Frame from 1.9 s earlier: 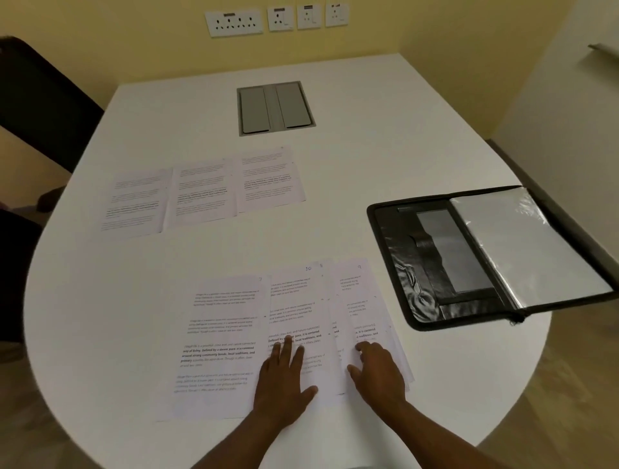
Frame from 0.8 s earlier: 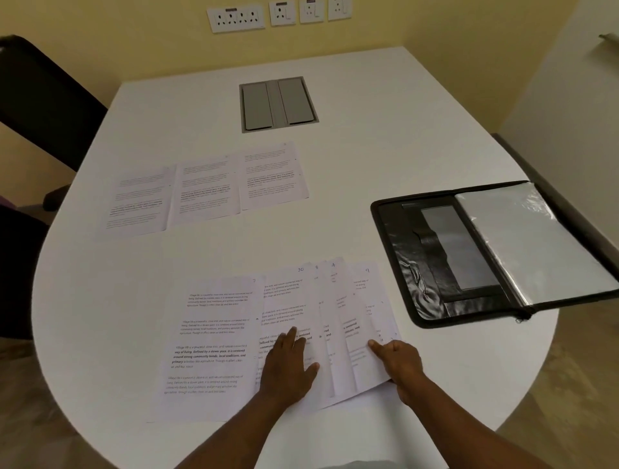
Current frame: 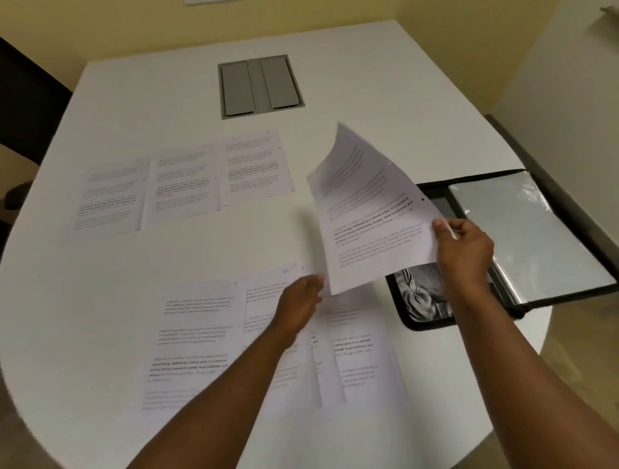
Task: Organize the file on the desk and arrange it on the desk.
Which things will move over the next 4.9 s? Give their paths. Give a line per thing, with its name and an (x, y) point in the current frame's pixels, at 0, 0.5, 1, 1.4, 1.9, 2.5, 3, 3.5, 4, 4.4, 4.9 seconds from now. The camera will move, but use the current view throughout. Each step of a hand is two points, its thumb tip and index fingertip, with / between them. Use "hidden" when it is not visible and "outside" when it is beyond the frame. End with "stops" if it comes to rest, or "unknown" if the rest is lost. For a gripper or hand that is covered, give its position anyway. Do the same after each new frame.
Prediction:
printed sheet numbered 4: (372, 215) (344, 169) (324, 153) stops
printed sheet numbered 6: hidden hidden hidden hidden hidden (321, 327) (314, 351) (329, 345) (353, 336) (359, 336) (354, 337)
printed sheet numbered 8: (310, 330) (310, 330) (310, 330) (310, 330) (310, 330) (310, 330) (304, 335) (311, 339) (318, 342) stops
left hand: (323, 274)/(325, 280) (311, 191)/(299, 170) (303, 166)/(297, 160) (303, 170)/(294, 164) (308, 218)/(304, 212) (319, 365)/(285, 330) (307, 365)/(277, 337) (302, 364)/(274, 338) (301, 365)/(273, 337) (301, 366)/(274, 337) (257, 358)/(233, 342)
right hand: (438, 219)/(438, 222) (384, 182)/(385, 182) (357, 158)/(359, 158) (349, 163)/(351, 164) (354, 212)/(354, 207) (328, 350)/(333, 347) (320, 359)/(328, 363) (336, 343)/(334, 347) (378, 320)/(384, 328) (383, 321)/(384, 326) (376, 346)/(393, 339)

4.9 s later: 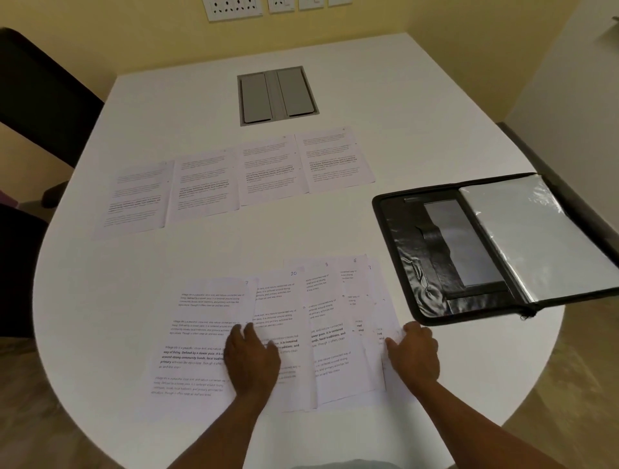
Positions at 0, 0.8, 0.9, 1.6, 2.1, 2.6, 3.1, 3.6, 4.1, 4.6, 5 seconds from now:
printed sheet numbered 5: (383, 314) (399, 306) (405, 296) (384, 229) (386, 183) (396, 145) (389, 148) stops
left hand: (272, 348)/(250, 332) (263, 342)/(243, 328) (273, 334)/(255, 319) (306, 284)/(299, 276) (346, 205)/(347, 196) (374, 157)/(365, 152) (374, 159)/(370, 155) (355, 221)/(353, 217) (308, 357)/(290, 336) (306, 377)/(283, 341) (306, 379)/(283, 342)
right hand: (387, 339)/(404, 333) (409, 295)/(422, 314) (427, 280)/(432, 294) (425, 233)/(422, 240) (414, 178)/(415, 182) (415, 138)/(422, 142) (413, 149)/(424, 148) (398, 203)/(404, 202) (367, 330)/(372, 321) (370, 327)/(378, 335) (372, 331)/(375, 338)

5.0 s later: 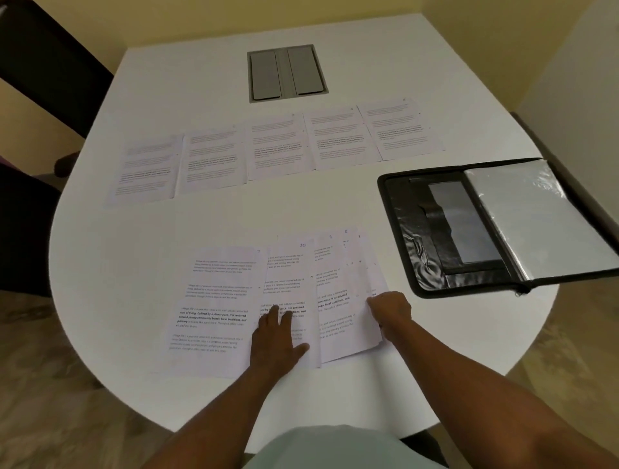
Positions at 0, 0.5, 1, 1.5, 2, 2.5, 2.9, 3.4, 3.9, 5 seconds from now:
printed sheet numbered 6: (361, 293) (362, 223) (411, 176) (454, 123) (464, 119) (452, 122) stops
left hand: (308, 341)/(287, 307) (307, 321)/(289, 298) (368, 210)/(356, 196) (420, 145)/(412, 137) (449, 132)/(435, 123) (447, 138)/(434, 128) (440, 151)/(426, 144) (384, 212)/(371, 205) (303, 294)/(289, 280) (276, 327)/(255, 304)
right hand: (372, 300)/(375, 307) (397, 222)/(408, 228) (461, 182)/(458, 189) (488, 130)/(485, 136) (493, 121)/(495, 128) (474, 129)/(481, 132) (455, 144)/(463, 139) (408, 209)/(412, 202) (363, 296)/(364, 282) (354, 308)/(358, 313)

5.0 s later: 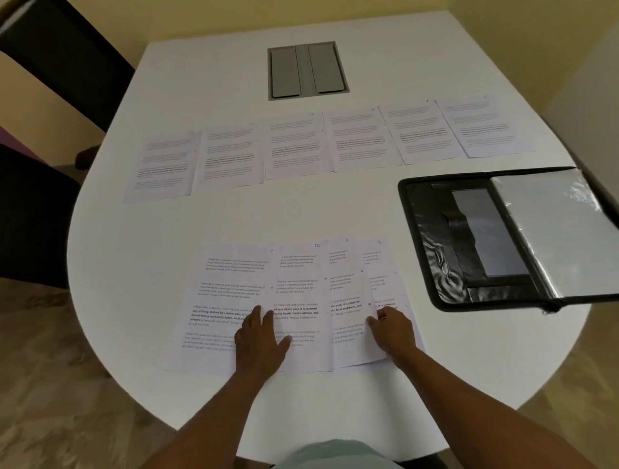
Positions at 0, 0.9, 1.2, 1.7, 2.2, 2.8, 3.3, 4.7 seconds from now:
printed sheet numbered 7: (224, 308) (233, 310) (234, 313) (223, 284) (160, 259) (156, 256) (139, 253) (134, 251)
printed sheet numbered 8: (348, 305) (347, 292) (347, 292) (347, 292) (347, 292) (347, 292) (347, 292) (369, 270)
left hand: (289, 332)/(269, 307) (213, 327)/(170, 332) (209, 336)/(183, 338) (174, 312)/(176, 304) (113, 286)/(107, 275) (150, 274)/(124, 273) (148, 265)/(117, 264) (279, 326)/(257, 308)
right hand: (371, 318)/(375, 323) (316, 318)/(322, 318) (276, 332)/(289, 333) (252, 296)/(260, 302) (186, 264)/(193, 262) (174, 269)/(178, 247) (178, 261)/(183, 242) (413, 270)/(410, 274)

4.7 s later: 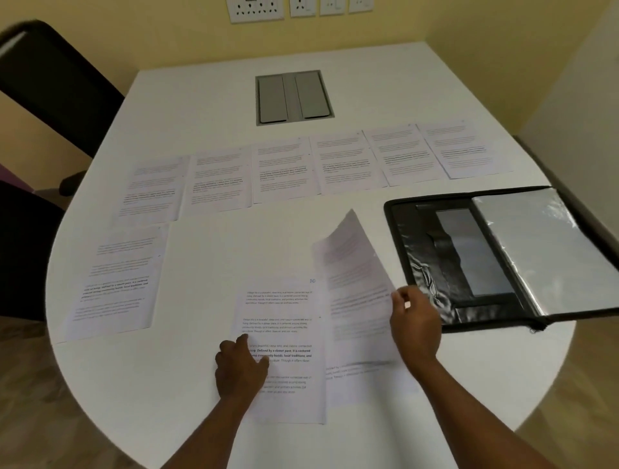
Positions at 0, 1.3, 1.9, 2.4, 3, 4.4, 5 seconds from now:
printed sheet numbered 8: (356, 295) (235, 268) (209, 259) (204, 263) (199, 263) stops
printed sheet numbered 9: (372, 382) (358, 313) (328, 211) (285, 247) (278, 249) stops
printed sheet numbered 10: (279, 348) (279, 348) (279, 348) (279, 348) (279, 348) (356, 334) (363, 258)
left hand: (266, 355)/(244, 337) (208, 300)/(204, 295) (183, 282)/(160, 268) (171, 288)/(164, 276) (233, 314)/(210, 314) (310, 349)/(305, 347) (324, 267)/(323, 266)
right hand: (399, 294)/(397, 298) (394, 302)/(400, 315) (369, 211)/(369, 219) (318, 247)/(322, 261) (321, 297)/(332, 305) (406, 331)/(407, 333) (403, 240)/(407, 243)

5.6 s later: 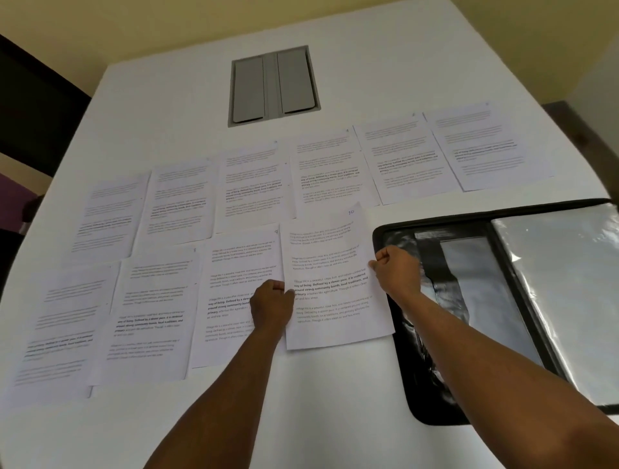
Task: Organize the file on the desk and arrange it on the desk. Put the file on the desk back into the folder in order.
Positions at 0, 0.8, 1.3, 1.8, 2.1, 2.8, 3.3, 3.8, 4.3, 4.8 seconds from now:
black zip folder with clear sleeves: (527, 305) (527, 305) (527, 305) (521, 308) (515, 306) (513, 307) (528, 313) (527, 321) (471, 304) (339, 369)
left hand: (291, 290)/(286, 289) (344, 344)/(334, 331) (418, 368)/(390, 346) (446, 362)/(410, 336) (451, 357)/(412, 331) (464, 355)/(410, 331) (456, 334)/(421, 310) (446, 320)/(408, 292) (367, 328)/(327, 301) (205, 422)/(173, 401)
right hand: (371, 260)/(377, 260) (417, 308)/(424, 307) (541, 353)/(565, 336) outside outside outside outside outside outside (499, 375)/(518, 340)

